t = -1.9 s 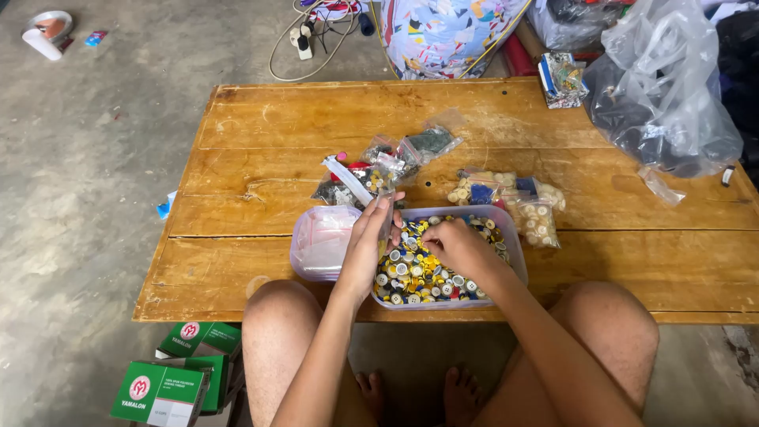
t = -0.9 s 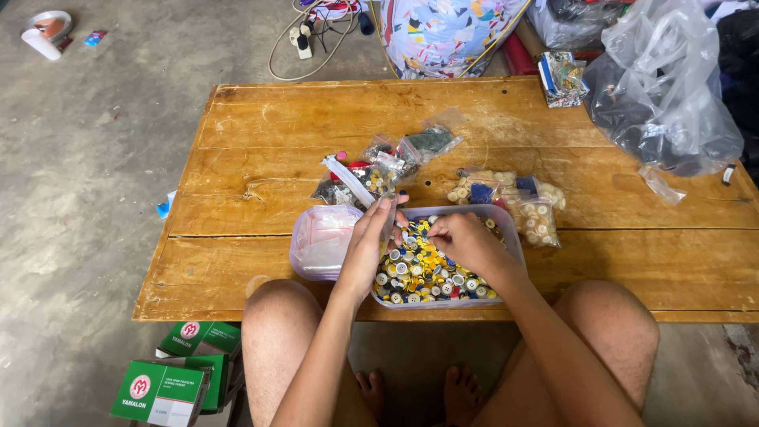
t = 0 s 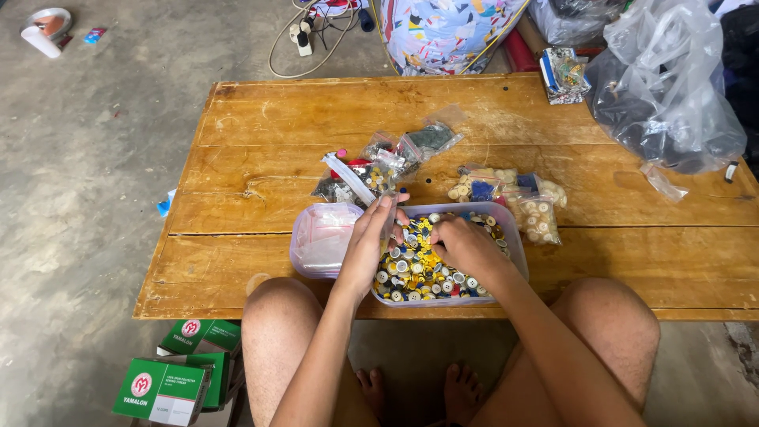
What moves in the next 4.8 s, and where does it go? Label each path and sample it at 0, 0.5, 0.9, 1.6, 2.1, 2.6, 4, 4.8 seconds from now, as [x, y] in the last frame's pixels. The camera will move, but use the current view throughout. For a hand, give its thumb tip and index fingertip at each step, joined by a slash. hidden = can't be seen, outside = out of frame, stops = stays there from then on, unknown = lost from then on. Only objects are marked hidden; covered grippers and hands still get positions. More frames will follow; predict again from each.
right hand: [434, 249]/[436, 248] [432, 246]/[421, 236] [430, 250]/[427, 247] [435, 251]/[427, 243] [433, 254]/[432, 248] [434, 254]/[434, 250] [433, 261]/[431, 250] [433, 227]/[425, 224]

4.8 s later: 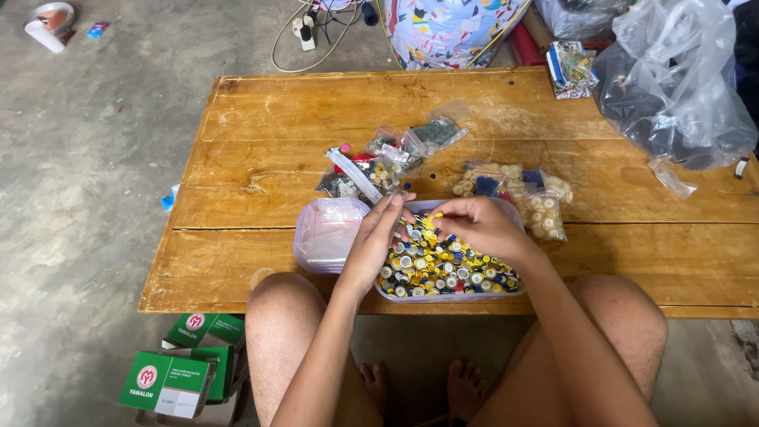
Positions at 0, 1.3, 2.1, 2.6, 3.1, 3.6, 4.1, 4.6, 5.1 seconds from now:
small clear zip bag of yellow buttons: [397, 217] [414, 227] [416, 236] [413, 241] [430, 203] [431, 213] [397, 210] [383, 213] [381, 210]
left hand: [394, 197]/[413, 196] [443, 233]/[436, 208] [415, 204]/[440, 225] [410, 204]/[437, 226] [438, 236]/[419, 191] [435, 241]/[421, 195] [403, 198]/[408, 180] [362, 182]/[394, 174] [355, 182]/[400, 185]
right hand: [438, 223]/[430, 219] [440, 216]/[432, 205] [437, 212]/[425, 198] [433, 226]/[428, 212] [456, 189]/[458, 196] [446, 202]/[448, 210] [445, 209]/[447, 211] [440, 237]/[445, 223] [423, 263]/[422, 249]

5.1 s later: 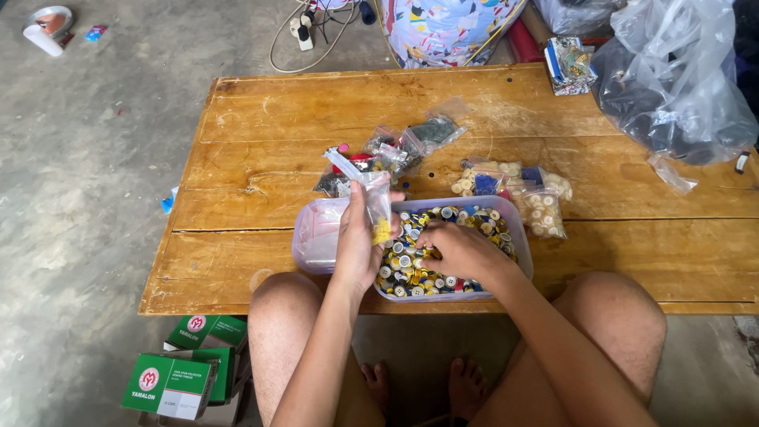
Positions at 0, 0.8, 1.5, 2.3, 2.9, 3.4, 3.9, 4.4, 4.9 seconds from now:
small clear zip bag of yellow buttons: [378, 210] [376, 212] [379, 213] [382, 214] [402, 207] [414, 226] stops
pinch of yellow buttons: hidden hidden hidden [427, 211] [445, 204] [459, 199] [446, 207] [440, 208] hidden
left hand: [352, 182]/[397, 185] [356, 184]/[378, 183] [360, 185]/[374, 182] [368, 187]/[395, 189] [408, 197]/[411, 190] [434, 236]/[426, 208] stops
right hand: [422, 262]/[421, 249] [431, 252]/[423, 245] [430, 253]/[425, 244] [444, 213]/[438, 209] [450, 203]/[446, 219] [461, 204]/[439, 188] [449, 217]/[431, 198] [445, 215]/[430, 191] [438, 216]/[431, 192]

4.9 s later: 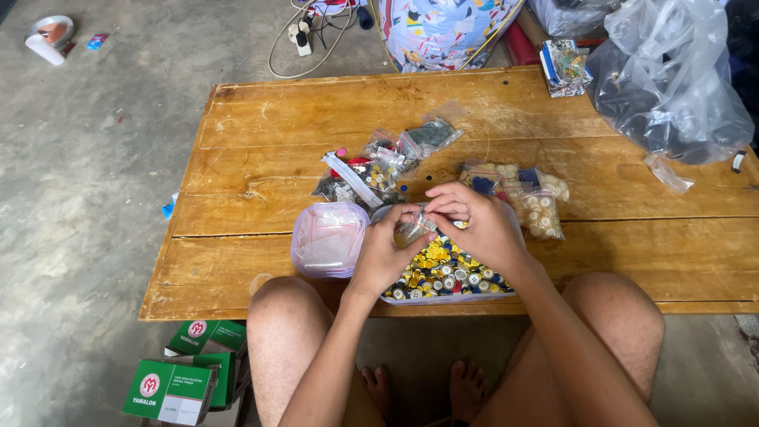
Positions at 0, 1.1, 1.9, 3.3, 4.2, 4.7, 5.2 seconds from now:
small clear zip bag of yellow buttons: [414, 229] [389, 218] [392, 219] [393, 219] [397, 220] [414, 220] [417, 223]
pinch of yellow buttons: hidden hidden hidden hidden [430, 217] [441, 201] [444, 195]
left hand: [434, 235]/[422, 209] [367, 192]/[394, 197] [373, 192]/[396, 202] [375, 192]/[397, 200] [384, 195]/[405, 203] [406, 205]/[423, 209] [416, 207]/[432, 208]
right hand: [435, 219]/[427, 195] [435, 255]/[433, 244] [436, 251]/[437, 252] [432, 259]/[429, 250] [438, 225]/[432, 215] [441, 208]/[437, 198] [443, 204]/[442, 194]

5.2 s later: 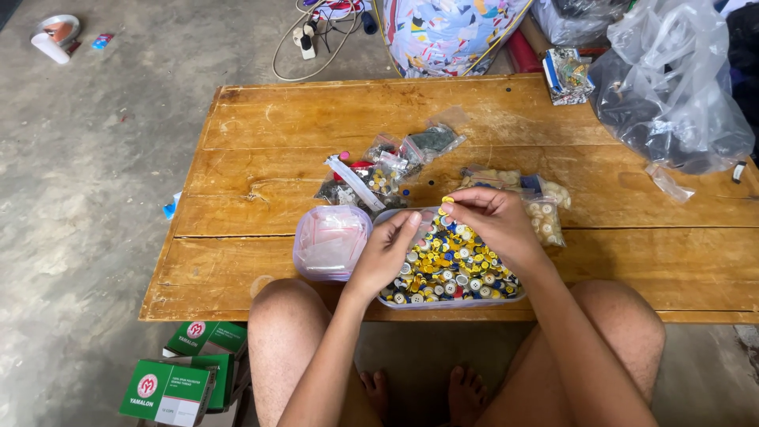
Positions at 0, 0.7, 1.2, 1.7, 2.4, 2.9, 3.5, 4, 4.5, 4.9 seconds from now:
small clear zip bag of yellow buttons: [420, 228] [424, 228] [423, 227] [425, 227] [425, 229] [424, 234] [417, 244] [435, 202] [437, 207] [433, 211]
left hand: [419, 212]/[435, 213] [437, 226]/[438, 209] [439, 230]/[436, 212] [441, 232]/[438, 213] [427, 219]/[433, 210] [427, 219]/[438, 213] [422, 213]/[434, 217] [420, 229]/[415, 205] [420, 227]/[415, 202] [427, 231]/[421, 214]
right hand: [445, 209]/[445, 199] [447, 210]/[445, 200] [447, 208]/[445, 198] [446, 211]/[445, 201] [448, 216]/[440, 209] [438, 218]/[432, 215] [439, 220]/[427, 226] [456, 190]/[452, 205] [438, 223]/[429, 217] [430, 228]/[424, 219]

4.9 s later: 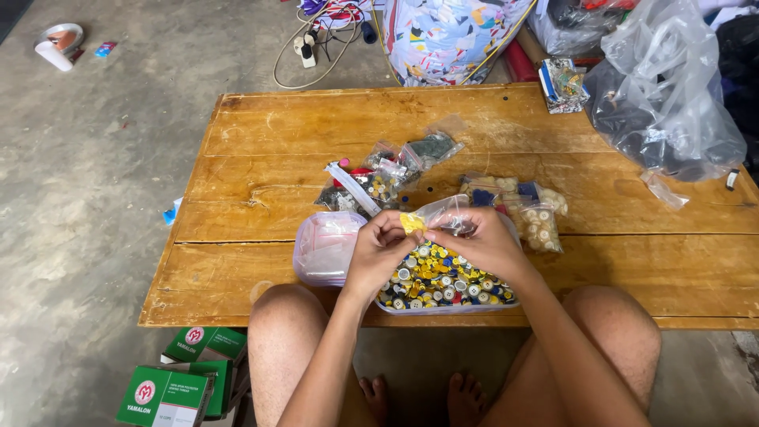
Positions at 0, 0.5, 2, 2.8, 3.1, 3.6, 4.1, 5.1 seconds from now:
left hand: [426, 236]/[419, 219] [424, 236]/[420, 220] [428, 241]/[421, 227] [428, 234]/[423, 212] [423, 237]/[418, 223] [418, 226]/[413, 224] [419, 231]/[410, 228] [415, 221]/[416, 214]
right hand: [429, 233]/[423, 224] [436, 234]/[431, 228] [432, 237]/[422, 231] [436, 233]/[429, 226] [434, 237]/[428, 229] [446, 222]/[430, 218] [435, 230]/[423, 222] [460, 212]/[437, 224]

